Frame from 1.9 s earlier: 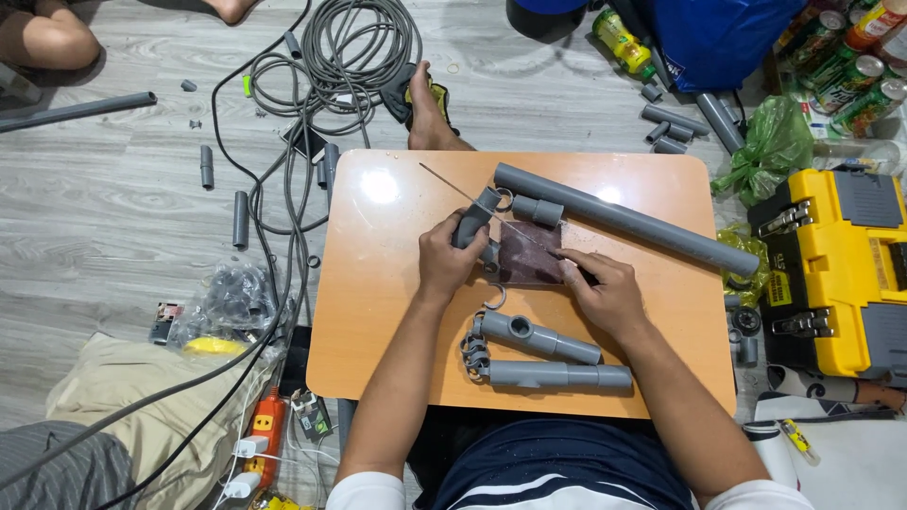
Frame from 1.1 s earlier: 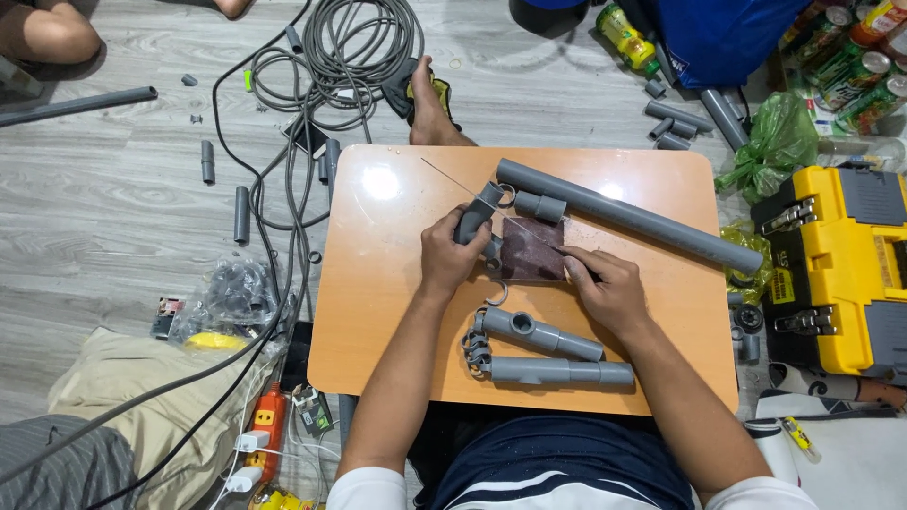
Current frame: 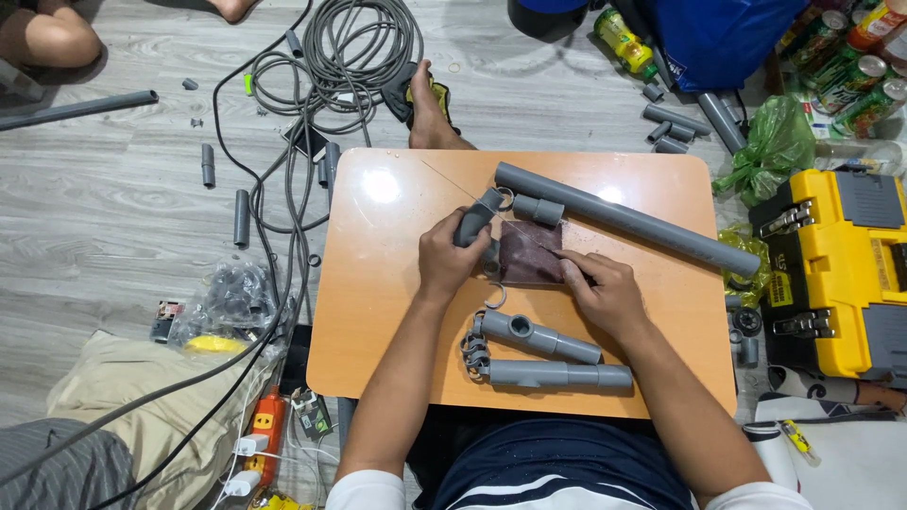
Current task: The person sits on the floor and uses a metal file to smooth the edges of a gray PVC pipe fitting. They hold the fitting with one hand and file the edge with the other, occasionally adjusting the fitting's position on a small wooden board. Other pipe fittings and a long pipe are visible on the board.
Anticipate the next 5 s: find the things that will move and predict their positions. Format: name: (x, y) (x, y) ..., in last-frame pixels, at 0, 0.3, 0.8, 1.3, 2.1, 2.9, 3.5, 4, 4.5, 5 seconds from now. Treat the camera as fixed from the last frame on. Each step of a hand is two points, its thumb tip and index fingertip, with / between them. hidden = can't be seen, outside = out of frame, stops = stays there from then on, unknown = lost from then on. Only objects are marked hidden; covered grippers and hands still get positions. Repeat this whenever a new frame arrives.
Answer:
gray PVC tee fitting with short pipe stub: (476, 220) (461, 212) (463, 211) (468, 212) (459, 214) (469, 215) (487, 221) (493, 222) (495, 226) (489, 218)
left hand: (491, 228)/(471, 212) (477, 219)/(453, 204) (478, 221)/(456, 202) (486, 226)/(464, 206) (468, 225)/(448, 204) (480, 226)/(463, 204) (492, 234)/(480, 209) (497, 236)/(485, 208) (504, 240)/(491, 211) (502, 229)/(483, 208)

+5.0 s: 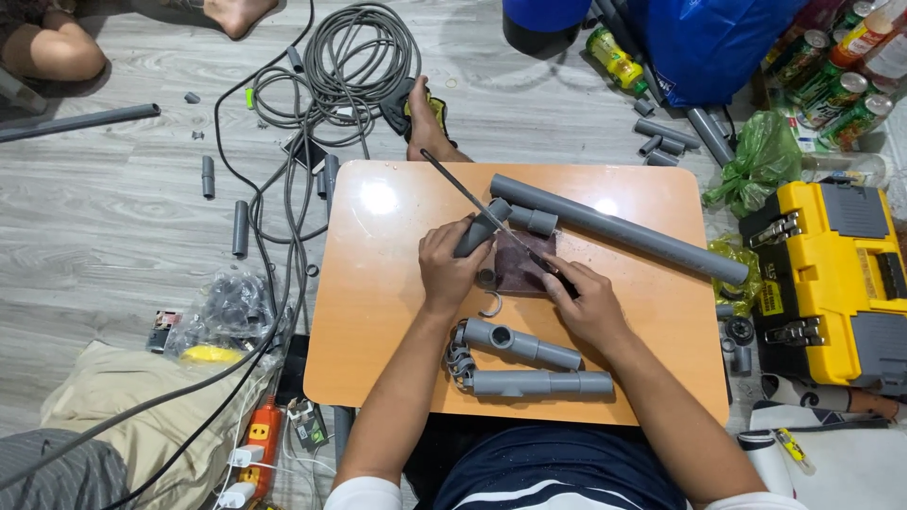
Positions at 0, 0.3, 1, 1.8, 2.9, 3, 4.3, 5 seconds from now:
gray PVC tee fitting with short pipe stub: (480, 229) (477, 228) (463, 233) (463, 227) (459, 230) (459, 230) (435, 234) (433, 232)
metal saw blade with black taped handle: (499, 224) (498, 227) (495, 246) (481, 236) (474, 239) (475, 240) (469, 242) (462, 245)
left hand: (494, 240)/(475, 220) (490, 238)/(468, 219) (474, 243)/(456, 207) (462, 240)/(438, 196) (456, 242)/(436, 202) (456, 241)/(438, 203) (460, 234)/(441, 223) (442, 245)/(402, 202)
right hand: (547, 276)/(542, 258) (544, 280)/(544, 260) (600, 281)/(613, 242) (735, 408)/(742, 375) (721, 403)/(720, 375) (721, 402)/(719, 374) (713, 389)/(727, 367) (542, 297)/(546, 259)

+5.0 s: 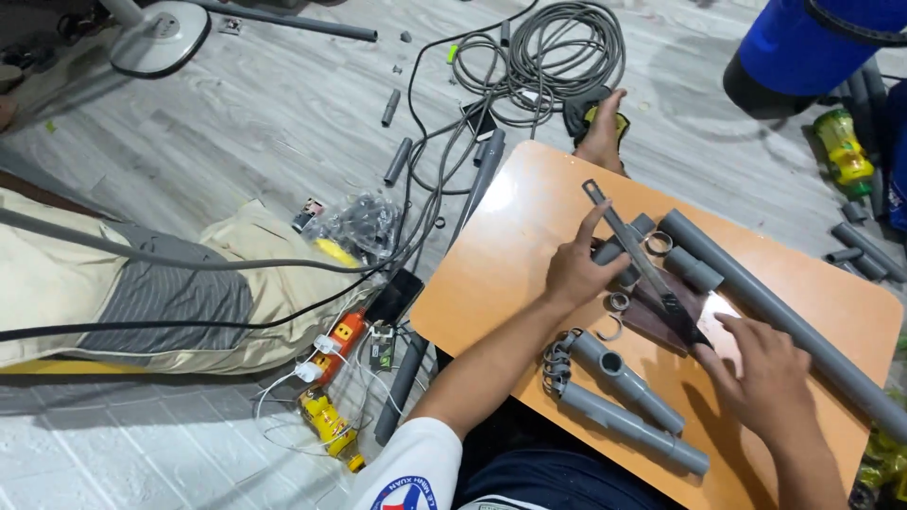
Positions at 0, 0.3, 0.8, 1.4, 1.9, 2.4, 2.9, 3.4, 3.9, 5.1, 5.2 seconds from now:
gray PVC tee fitting with short pipe stub: (622, 244) (624, 245) (632, 243) (632, 247) (642, 254) (646, 261) (633, 247) (627, 238) (654, 276) (638, 253) (687, 280)
metal saw blade with black taped handle: (646, 268) (650, 270) (658, 266) (712, 236) (676, 257) (687, 267) (680, 271) (674, 260) (693, 279) (685, 259) (695, 249)
left hand: (624, 260)/(606, 204) (627, 263)/(607, 203) (631, 263)/(610, 201) (644, 266)/(631, 235) (655, 270)/(644, 240) (656, 274)/(651, 244) (637, 262)/(629, 232) (632, 252)/(620, 224) (659, 277)/(661, 261) (647, 253)/(646, 243) (676, 294)/(683, 272)
right hand: (702, 355)/(722, 320) (678, 347)/(700, 322) (706, 335)/(707, 316) (756, 325)/(742, 315) (724, 331)/(721, 321) (726, 335)/(721, 321) (730, 341)/(732, 326) (725, 335)/(723, 322) (721, 331)/(725, 318) (718, 329)/(717, 318) (716, 318)/(717, 305)

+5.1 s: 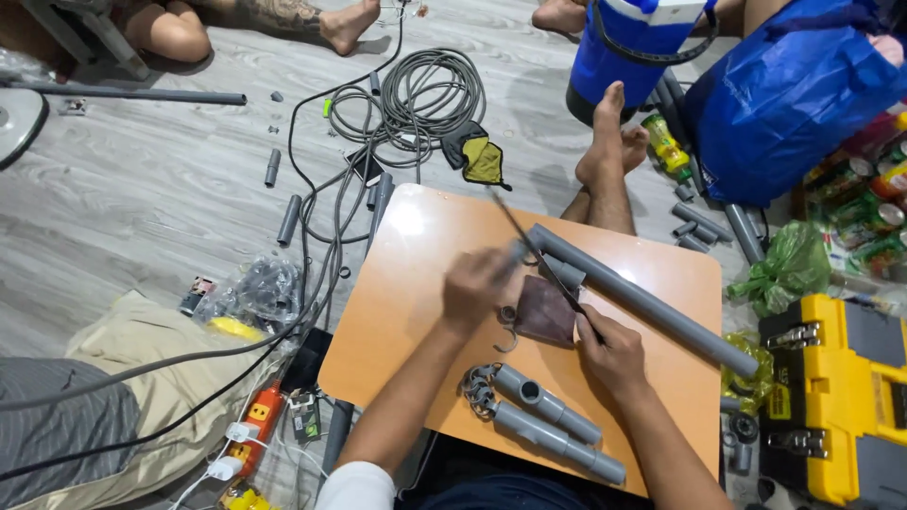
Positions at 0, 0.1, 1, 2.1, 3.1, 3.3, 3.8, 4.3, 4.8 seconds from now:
gray PVC tee fitting with short pipe stub: (505, 265) (549, 280) (513, 264) (510, 267) (509, 261) (495, 256) (519, 271) (495, 256) (487, 250)
metal saw blade with black taped handle: (544, 262) (549, 252) (519, 252) (513, 264) (511, 260) (509, 263) (516, 251) (507, 263) (497, 287)
left hand: (512, 263)/(508, 255) (544, 294)/(543, 274) (521, 279)/(516, 250) (518, 281)/(514, 244) (514, 273)/(508, 250) (510, 266)/(499, 247) (527, 290)/(520, 254) (502, 279)/(498, 258) (501, 266)/(495, 253)
right hand: (581, 317)/(579, 307) (577, 308)/(576, 296) (575, 307)/(575, 297) (567, 316)/(562, 309) (562, 315)/(561, 302) (563, 311)/(558, 301) (559, 310)/(560, 295) (551, 316)/(563, 292) outside/(794, 499)

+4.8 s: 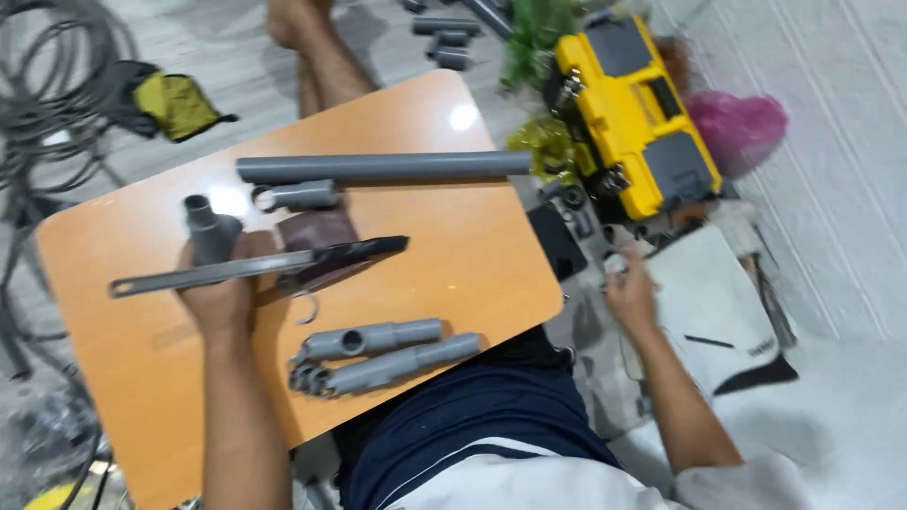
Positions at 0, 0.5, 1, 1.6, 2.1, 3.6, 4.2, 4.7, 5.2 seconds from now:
gray PVC tee fitting with short pipe stub: (210, 235) (221, 226) (207, 223) (213, 222) (217, 220) (245, 238) (248, 230) (236, 229) (245, 229)
metal saw blade with black taped handle: (259, 265) (271, 260) (258, 259) (266, 256) (270, 254) (274, 236) (269, 222) (264, 214) (288, 213)
dark maroon sandpaper piece: (320, 246) (320, 246) (320, 246) (320, 246) (320, 246) (347, 286) (337, 284) stops
left hand: (243, 240)/(226, 231) (258, 231)/(237, 221) (246, 228)/(223, 216) (253, 227)/(223, 207) (256, 227)/(229, 206) (271, 250)/(242, 220) (266, 247)/(230, 217) (258, 241)/(225, 218) (260, 246)/(233, 232)
right hand: (613, 273)/(623, 250) (578, 302)/(577, 263) (603, 273)/(614, 237) (596, 280)/(593, 244) (592, 281)/(579, 246) (345, 258)/(342, 236) (343, 249)/(349, 237) (342, 242)/(358, 237) (358, 241)/(363, 235)

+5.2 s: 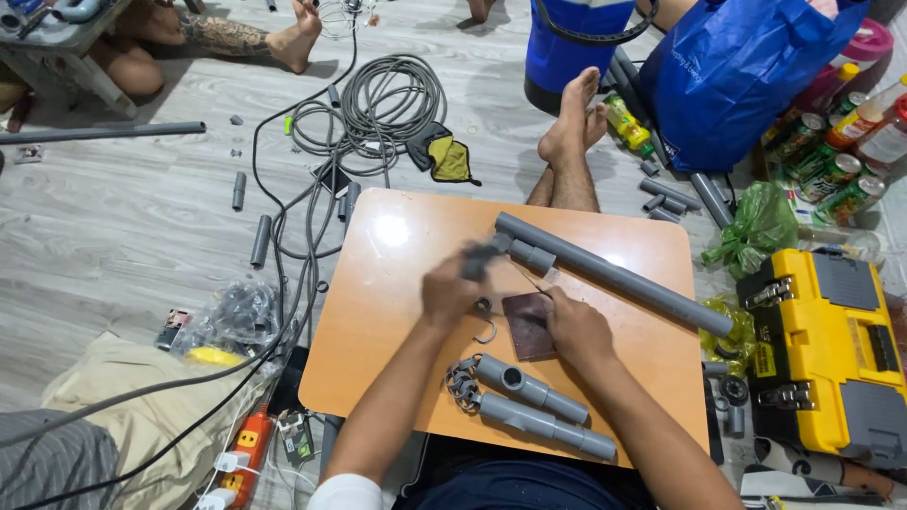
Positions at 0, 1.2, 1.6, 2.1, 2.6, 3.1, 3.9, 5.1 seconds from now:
gray PVC tee fitting with short pipe stub: (482, 256) (501, 265) (498, 266) (479, 254) (499, 265) (487, 258) (485, 258) (480, 254)

